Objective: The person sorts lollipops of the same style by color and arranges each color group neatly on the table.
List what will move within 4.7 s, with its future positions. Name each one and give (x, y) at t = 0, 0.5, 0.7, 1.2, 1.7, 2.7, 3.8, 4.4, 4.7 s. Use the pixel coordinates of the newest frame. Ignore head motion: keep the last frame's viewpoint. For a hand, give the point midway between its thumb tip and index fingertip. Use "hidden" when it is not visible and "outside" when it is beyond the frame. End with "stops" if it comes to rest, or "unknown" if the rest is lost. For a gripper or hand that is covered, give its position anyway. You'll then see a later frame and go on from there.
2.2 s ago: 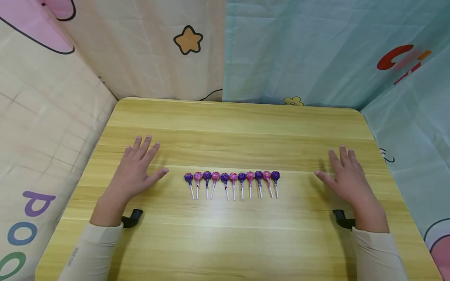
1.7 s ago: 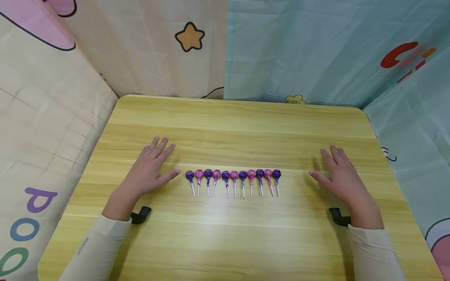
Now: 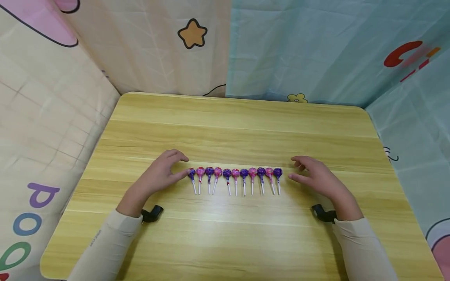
right hand: (290, 168) (283, 170) (281, 169) (279, 170) (277, 171) stops

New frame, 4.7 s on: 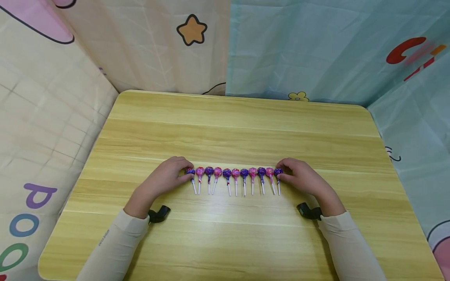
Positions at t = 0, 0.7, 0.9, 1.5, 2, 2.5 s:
purple lollipop: (193, 178) (191, 176) (188, 172) (185, 158) (187, 143) (197, 135)
purple lollipop: (278, 178) (281, 176) (282, 174) (283, 162) (275, 156) (275, 141)
left hand: (191, 173) (189, 171) (187, 169) (184, 155) (186, 140) (196, 132)
right hand: (277, 173) (280, 172) (281, 170) (281, 159) (274, 153) (274, 138)

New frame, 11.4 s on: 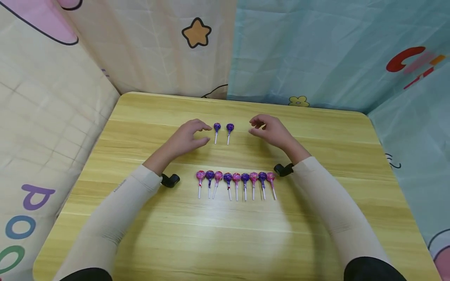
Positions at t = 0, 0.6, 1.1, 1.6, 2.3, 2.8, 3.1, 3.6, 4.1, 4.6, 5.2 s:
left hand: (209, 135) (206, 154) (212, 167) (211, 172) stops
right hand: (249, 126) (262, 142) (264, 158) (263, 168) (263, 173) stops

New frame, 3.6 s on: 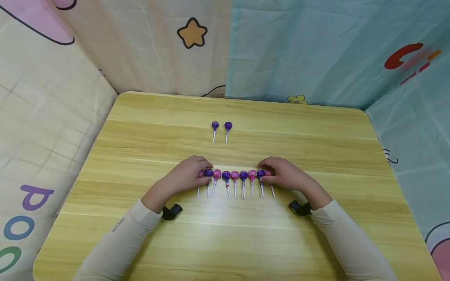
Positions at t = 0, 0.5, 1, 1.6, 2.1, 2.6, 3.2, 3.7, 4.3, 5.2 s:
purple lollipop: (208, 178) (208, 178) (209, 178) (209, 178) (209, 177) (209, 177) (208, 175) (211, 174) (212, 167) (228, 156)
purple lollipop: (261, 179) (261, 179) (261, 178) (261, 178) (261, 177) (262, 176) (262, 175) (263, 173) (263, 170) (260, 160)
left hand: (210, 175) (210, 174) (210, 174) (210, 175) (210, 175) (210, 174) (209, 172) (211, 171) (214, 165) (230, 153)
right hand: (258, 175) (257, 174) (257, 175) (258, 175) (258, 174) (259, 173) (259, 172) (260, 171) (260, 168) (258, 157)

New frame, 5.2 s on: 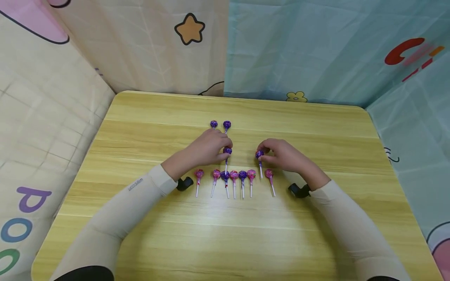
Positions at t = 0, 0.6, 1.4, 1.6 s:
purple lollipop: (227, 156) (238, 145) (239, 132) (240, 130)
purple lollipop: (259, 160) (257, 152) (253, 137) (254, 133)
left hand: (229, 153) (239, 141) (240, 128) (241, 126)
right hand: (257, 156) (255, 149) (252, 133) (252, 129)

